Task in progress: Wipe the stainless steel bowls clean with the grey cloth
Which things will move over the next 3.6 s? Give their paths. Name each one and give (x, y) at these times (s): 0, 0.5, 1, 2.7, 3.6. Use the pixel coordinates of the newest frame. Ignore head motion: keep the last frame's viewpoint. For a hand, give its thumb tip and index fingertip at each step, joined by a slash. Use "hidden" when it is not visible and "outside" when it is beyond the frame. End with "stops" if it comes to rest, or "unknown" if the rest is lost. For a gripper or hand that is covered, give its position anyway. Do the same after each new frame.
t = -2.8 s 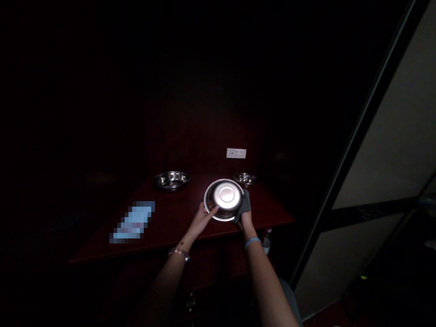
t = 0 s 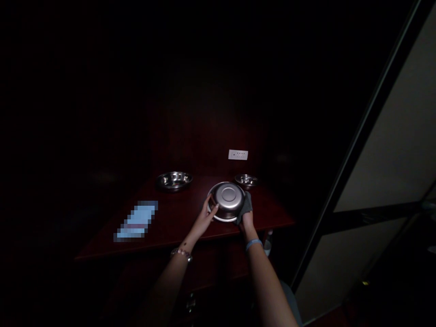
left hand: (219, 205)/(212, 194) (214, 203)/(211, 195) (216, 206)/(210, 206) (213, 205)/(208, 202) (212, 201)/(215, 203)

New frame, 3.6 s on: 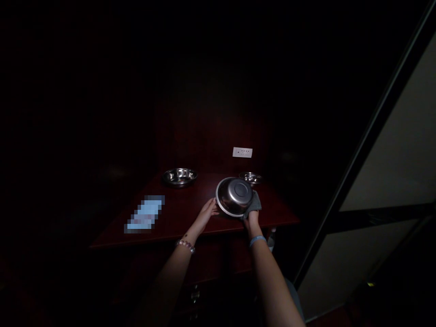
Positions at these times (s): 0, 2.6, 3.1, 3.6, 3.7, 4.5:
left hand: (216, 198)/(219, 200) (217, 201)/(217, 198) (219, 200)/(219, 198) (225, 206)/(219, 198) stops

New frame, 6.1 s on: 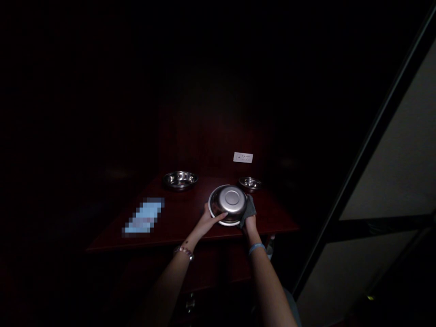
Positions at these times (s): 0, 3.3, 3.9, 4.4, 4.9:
left hand: (227, 213)/(217, 201) (212, 200)/(215, 202) (216, 203)/(218, 200) (226, 211)/(222, 195) (226, 212)/(222, 195)

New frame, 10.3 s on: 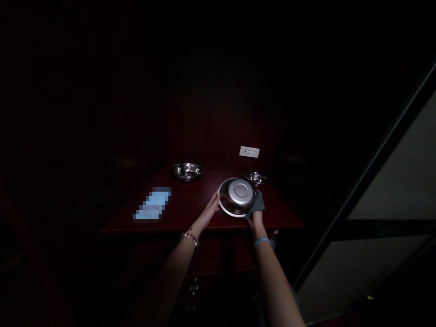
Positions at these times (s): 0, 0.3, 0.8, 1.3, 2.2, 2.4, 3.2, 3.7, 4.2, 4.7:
left hand: (221, 194)/(221, 190) (219, 193)/(219, 188) (218, 193)/(220, 188) (220, 194)/(222, 193) (222, 196)/(223, 198) (222, 197)/(223, 197) (224, 196)/(223, 198) (229, 200)/(224, 198) stops

